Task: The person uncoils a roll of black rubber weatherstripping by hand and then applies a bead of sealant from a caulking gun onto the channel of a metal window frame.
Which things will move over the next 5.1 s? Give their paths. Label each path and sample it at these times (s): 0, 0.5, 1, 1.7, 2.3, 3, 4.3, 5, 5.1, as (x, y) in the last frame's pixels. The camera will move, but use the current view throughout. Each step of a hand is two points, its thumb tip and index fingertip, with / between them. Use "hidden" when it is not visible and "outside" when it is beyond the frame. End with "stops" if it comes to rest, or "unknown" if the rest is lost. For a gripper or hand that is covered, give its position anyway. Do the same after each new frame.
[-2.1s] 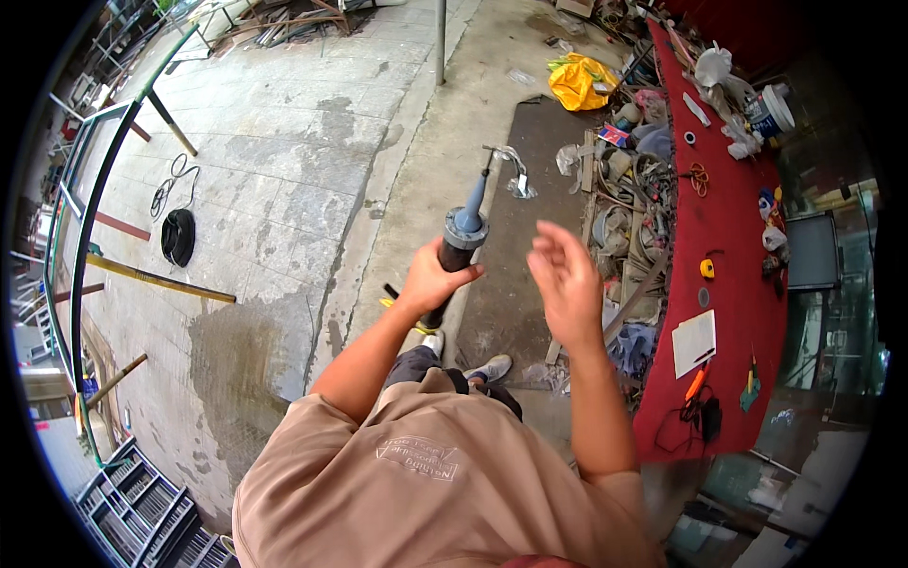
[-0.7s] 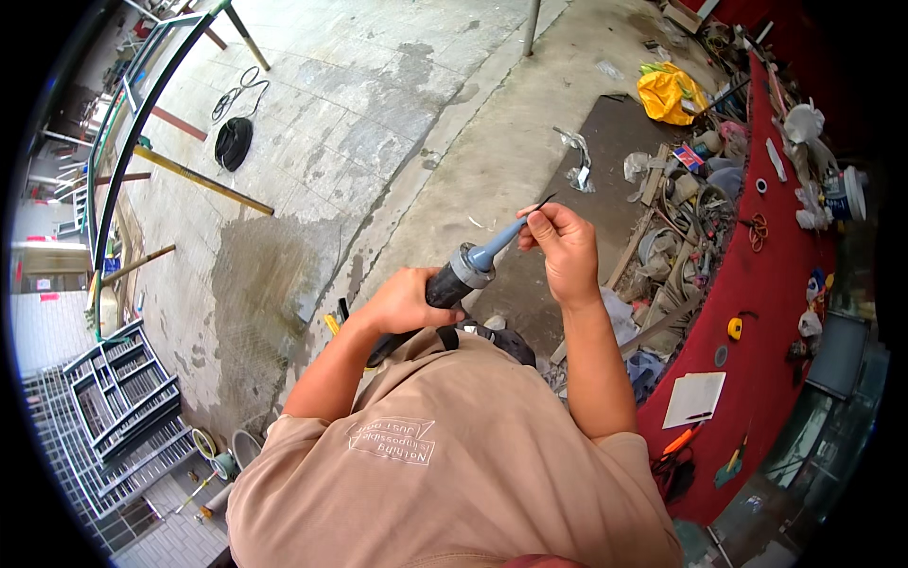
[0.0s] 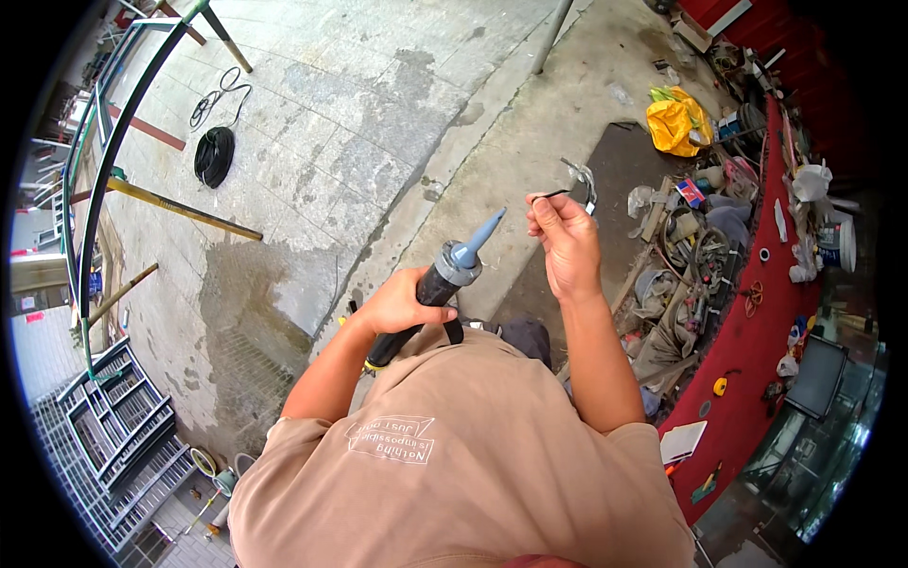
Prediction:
black and yellow caulking gun: (421, 301) (413, 224) (439, 186) (380, 116) (295, 84) (195, 95) (139, 91) (132, 64) (134, 61)
small dark nozzle plug: (552, 195) (550, 127) hidden hidden hidden hidden hidden hidden hidden
left hand: (450, 317)/(443, 296) (446, 223)/(422, 208) (466, 181)/(439, 174) (414, 107)/(401, 102) (311, 61)/(301, 71) (173, 100)/(173, 107) (94, 124)/(100, 120) (97, 104)/(107, 94) (99, 102)/(108, 91)
right hand: (541, 203)/(530, 203) (562, 136)/(559, 118) (537, 89)/(537, 87) (447, 27)/(444, 36) (406, 17)/(413, 18) (325, 37)/(331, 39) (252, 31)/(253, 36) (177, 24)/(177, 20) (176, 20)/(176, 22)

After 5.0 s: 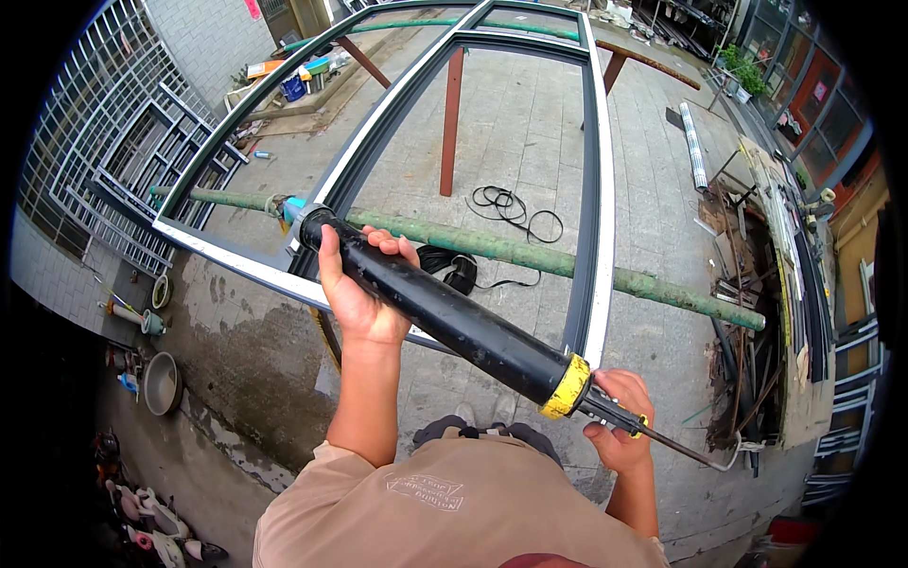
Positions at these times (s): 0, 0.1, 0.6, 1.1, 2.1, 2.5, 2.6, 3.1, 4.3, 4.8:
black and yellow caulking gun: (454, 318) (466, 317) (463, 273) (501, 219) (483, 250) (487, 247) (489, 242) (529, 239) (515, 263) (510, 268)
left hand: (323, 230)/(365, 235) (334, 227)/(374, 234) (334, 221)/(376, 215) (429, 172)/(457, 178) (435, 207)/(453, 218) (438, 207)/(460, 217) (440, 203)/(463, 212) (414, 257)/(412, 250) (293, 260)/(289, 260) (298, 275)/(292, 278)
right hand: (573, 435)/(600, 377) (584, 428)/(595, 372) (599, 374)/(582, 354) (651, 331)/(615, 311) (651, 332)/(622, 320) (654, 332)/(626, 317) (657, 334)/(628, 318) (644, 355)/(635, 324) (642, 373)/(628, 346) (636, 376)/(626, 355)

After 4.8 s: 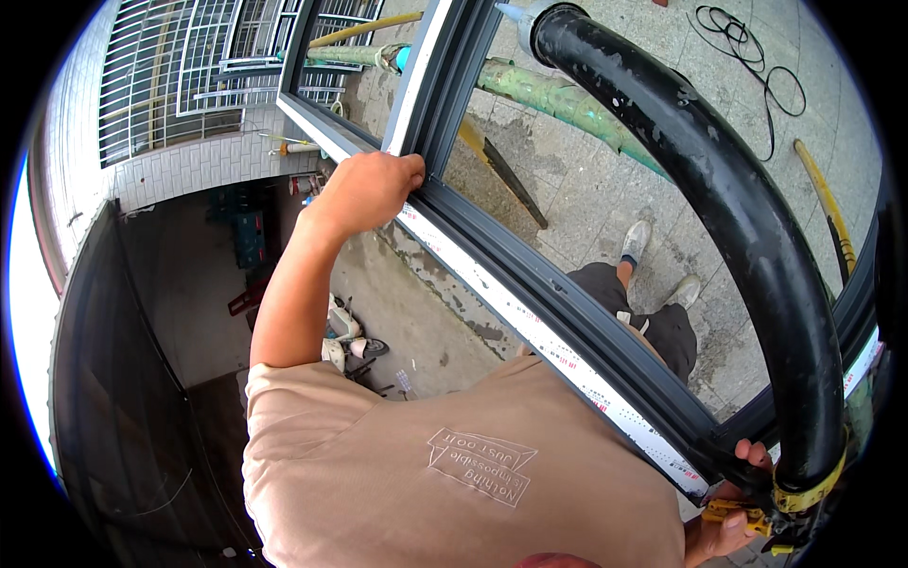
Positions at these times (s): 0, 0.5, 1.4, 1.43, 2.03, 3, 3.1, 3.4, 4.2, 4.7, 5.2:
black and yellow caulking gun: (745, 206) (743, 215) (752, 220) (755, 226) (772, 244) (746, 242) (742, 241) (745, 239) (775, 178) (788, 186) (745, 206)
left hand: (413, 178)/(408, 179) (421, 164)/(424, 163) (422, 168)/(430, 157) (422, 166)/(431, 155) (432, 143)/(426, 127) (479, 166)/(470, 154) (473, 157)/(471, 151) (479, 160)/(471, 150) (493, 158)/(486, 136) (497, 154)/(491, 143) (493, 149)/(485, 139)
right hand: (737, 515)/(773, 456) (736, 515)/(772, 452) (733, 510)/(777, 434) (730, 512)/(774, 435) (731, 498)/(770, 424) (733, 471)/(768, 412) (736, 466)/(773, 412) (743, 463)/(783, 402) (784, 455)/(823, 387) (786, 455)/(821, 397) (779, 451)/(810, 389)

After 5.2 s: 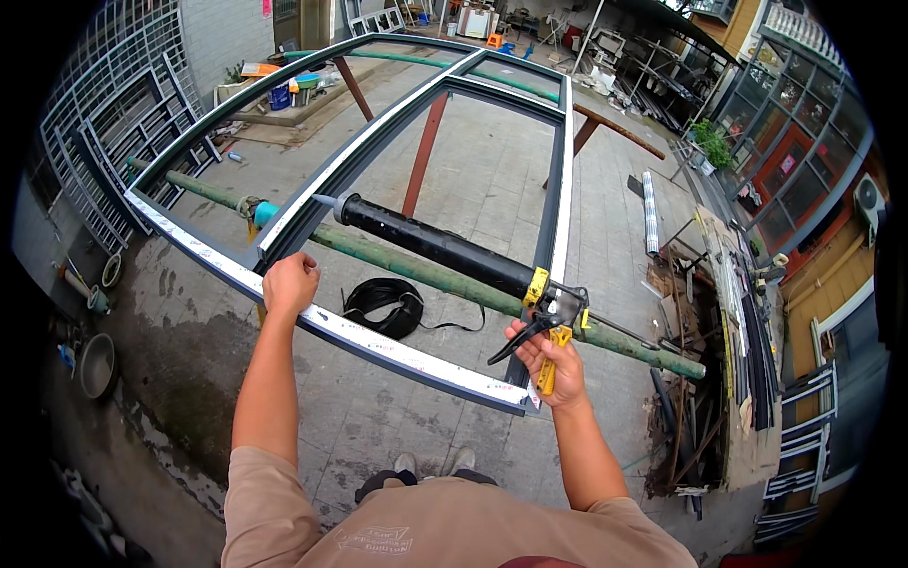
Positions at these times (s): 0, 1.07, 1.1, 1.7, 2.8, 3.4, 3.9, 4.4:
black and yellow caulking gun: (454, 251) (451, 253) (451, 254) (451, 247) (445, 248) (447, 252) (445, 260) (438, 261)
right hand: (545, 342)/(533, 314) (548, 344)/(533, 315) (547, 344)/(533, 315) (553, 342)/(538, 312) (550, 344)/(535, 314) (548, 346)/(534, 316) (539, 348)/(522, 321) (532, 349)/(513, 324)

